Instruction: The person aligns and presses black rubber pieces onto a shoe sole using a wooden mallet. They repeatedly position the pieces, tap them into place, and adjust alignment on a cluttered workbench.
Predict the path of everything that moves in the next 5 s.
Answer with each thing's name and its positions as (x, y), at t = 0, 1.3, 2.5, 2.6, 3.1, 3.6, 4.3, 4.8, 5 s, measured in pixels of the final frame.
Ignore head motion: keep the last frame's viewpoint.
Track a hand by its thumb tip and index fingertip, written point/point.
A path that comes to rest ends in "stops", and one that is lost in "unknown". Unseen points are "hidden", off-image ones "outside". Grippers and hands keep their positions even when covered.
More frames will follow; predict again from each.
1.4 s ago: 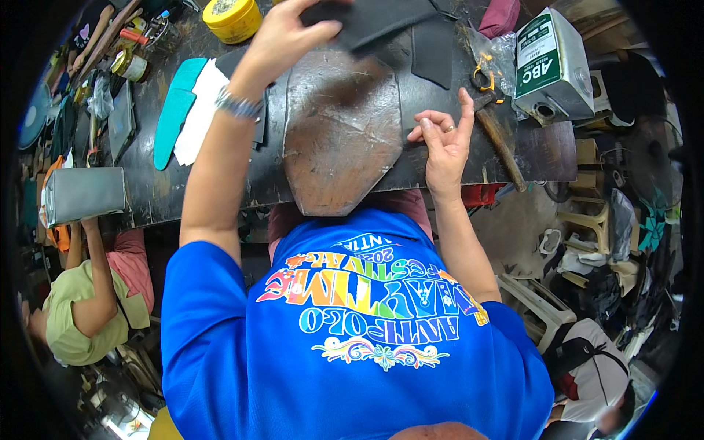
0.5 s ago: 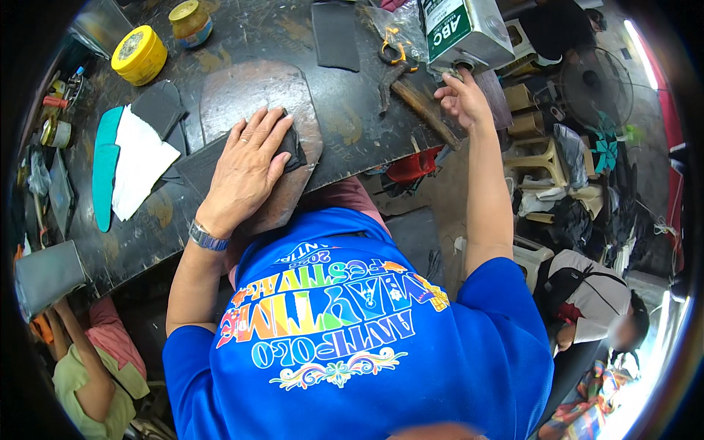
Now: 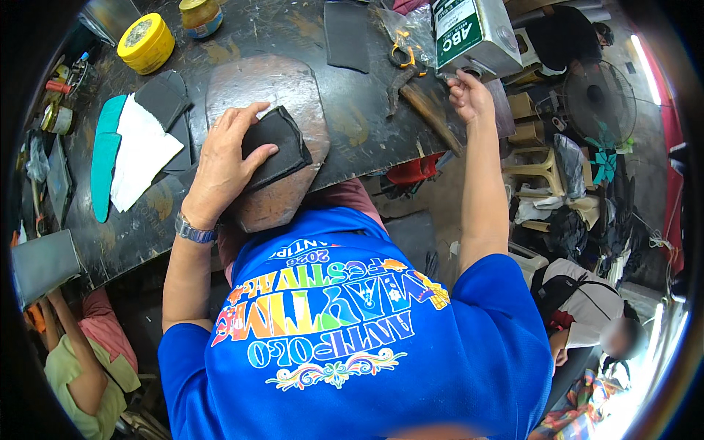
stack of black rubber pieces: (262, 152) (244, 170) (253, 166) (255, 163) (254, 163) stops
left hand: (267, 146)/(268, 104) (286, 175)/(266, 137) (270, 184)/(260, 144) (270, 186)/(262, 145) (271, 185)/(262, 145) (274, 186)/(266, 142) stops
right hand: (456, 69)/(455, 73) (290, 148)/(280, 127) (337, 185)/(333, 159) (406, 111)/(408, 92) (448, 74)/(455, 73) (400, 111)/(378, 103) (314, 190)/(304, 171) (276, 159)/(274, 119) (283, 172)/(282, 128)

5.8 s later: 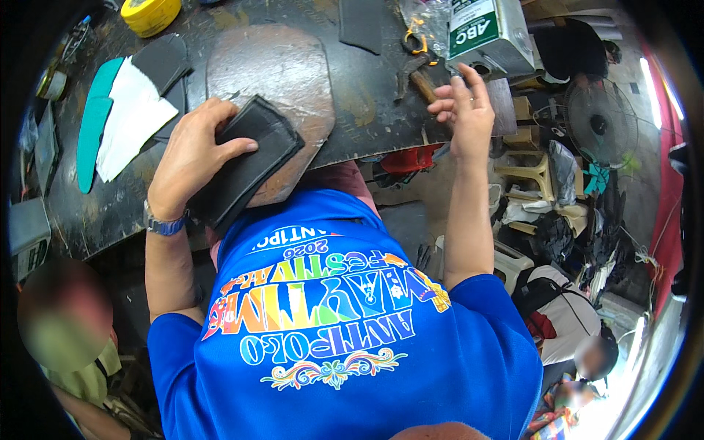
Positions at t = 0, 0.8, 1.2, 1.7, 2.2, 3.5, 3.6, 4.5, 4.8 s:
stack of black rubber pieces: (248, 159) (243, 126) stops
left hand: (246, 144)/(234, 121) (274, 136)/(269, 110) stops
right hand: (452, 80)/(452, 71) (471, 63)/(466, 67) (380, 96)/(358, 81) (304, 109)/(294, 92) (311, 168)/(304, 144) (479, 64)/(472, 68) (480, 71)/(470, 70) (306, 174)/(301, 151) (307, 179)/(305, 151)

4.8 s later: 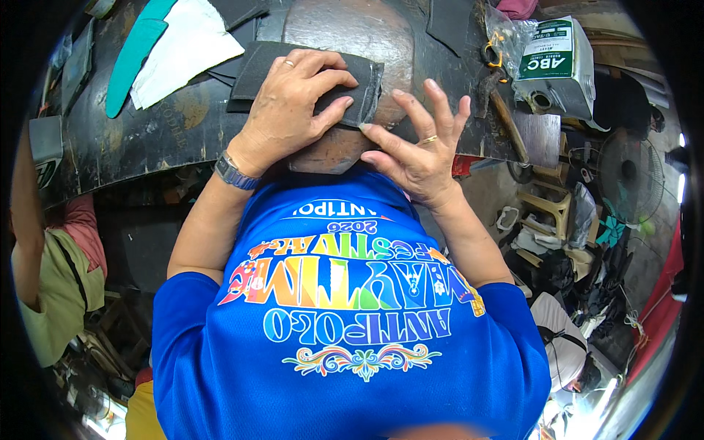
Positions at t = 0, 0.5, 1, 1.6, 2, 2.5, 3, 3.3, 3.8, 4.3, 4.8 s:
stack of black rubber pieces: (308, 82) (308, 83) (309, 81) (329, 81) (351, 91) outside outside outside stops
white fabric piece with black end: (192, 46) (192, 46) (192, 46) (192, 46) (192, 46) (192, 46) (192, 46) (192, 46) (192, 46) (200, 30) (190, 41)
left hand: (344, 102)/(347, 82) (344, 102)/(347, 82) (343, 101)/(347, 82) (317, 75)/(323, 51) (336, 70)/(326, 61) unknown
right hand: (364, 157)/(369, 129) (381, 151)/(369, 129) (362, 102)/(370, 67) (402, 110)/(419, 76) (422, 95)/(459, 69) (425, 96)/(467, 72) (426, 95)/(465, 69) (382, 123)/(404, 80) (342, 129)/(371, 55) (394, 121)/(437, 64) (321, 57)/(336, 4)

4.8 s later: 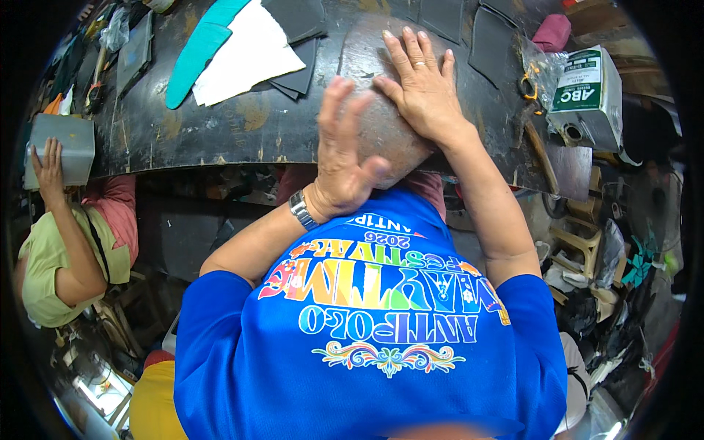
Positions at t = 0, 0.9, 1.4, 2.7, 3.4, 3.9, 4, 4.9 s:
white fabric piece with black end: (253, 49) (253, 49) (253, 49) (263, 43) (253, 37) (252, 37) (254, 38) (228, 31)
left hand: (393, 171)/(367, 89) (379, 158)/(346, 88) (364, 136)/(349, 84) (271, 26)/(270, 22) (218, 21)/(230, 15) (233, 21)/(239, 19) (233, 21)/(239, 18) (183, 30)/(201, 10)
right hand: (373, 81)/(388, 33) (360, 99)/(381, 46) (392, 111)/(418, 60) (405, 104)/(438, 52) (340, 132)/(350, 70) (373, 95)/(359, 61) (376, 94)/(359, 61) (384, 70)/(347, 19)

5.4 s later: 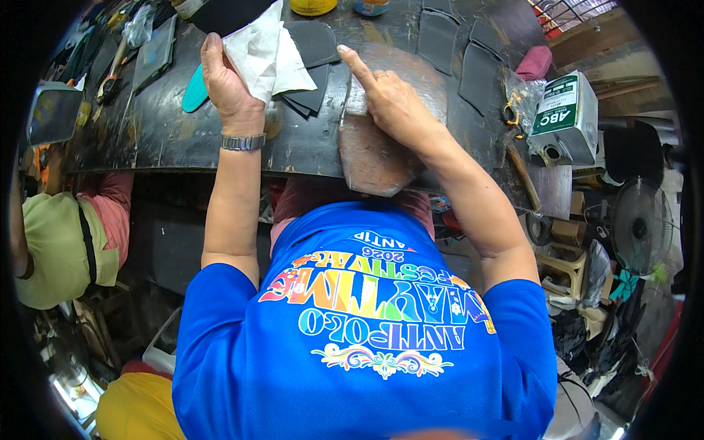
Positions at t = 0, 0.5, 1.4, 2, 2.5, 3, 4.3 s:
white fabric piece with black end: (253, 44) (274, 45) (391, 107) (395, 108) (387, 110) (384, 109) (374, 108)
left hand: (205, 41)/(224, 24) (228, 34)/(241, 23) (408, 152)/(418, 128) (395, 144)/(402, 118) (407, 134)/(416, 92) (401, 134)/(411, 84) (393, 135)/(408, 84)
right hand: (380, 93)/(348, 46) (378, 100)/(348, 62) (491, 210)/(505, 185) (530, 195)/(535, 180) (534, 142)/(534, 145) (553, 153)/(548, 150) (417, 127)/(432, 101)

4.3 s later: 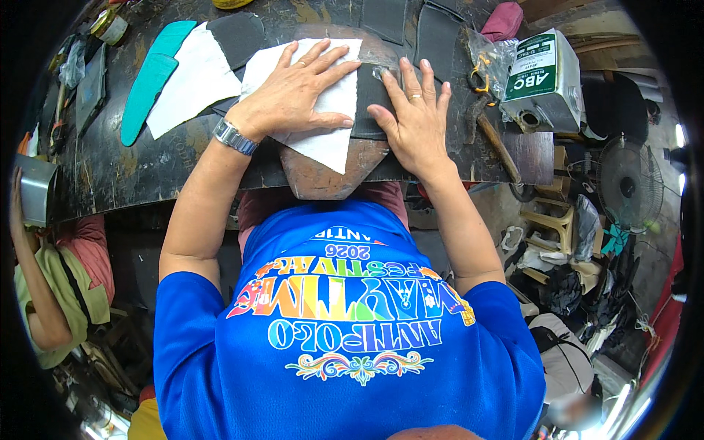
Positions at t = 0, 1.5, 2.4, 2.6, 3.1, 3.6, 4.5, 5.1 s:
right hand: (369, 109)/(384, 76) (393, 165)/(375, 136) (525, 125)/(523, 119) (515, 114)/(510, 115) (535, 121)/(528, 116) (526, 115)/(476, 93) (368, 98)/(359, 67) (376, 161)/(363, 128)

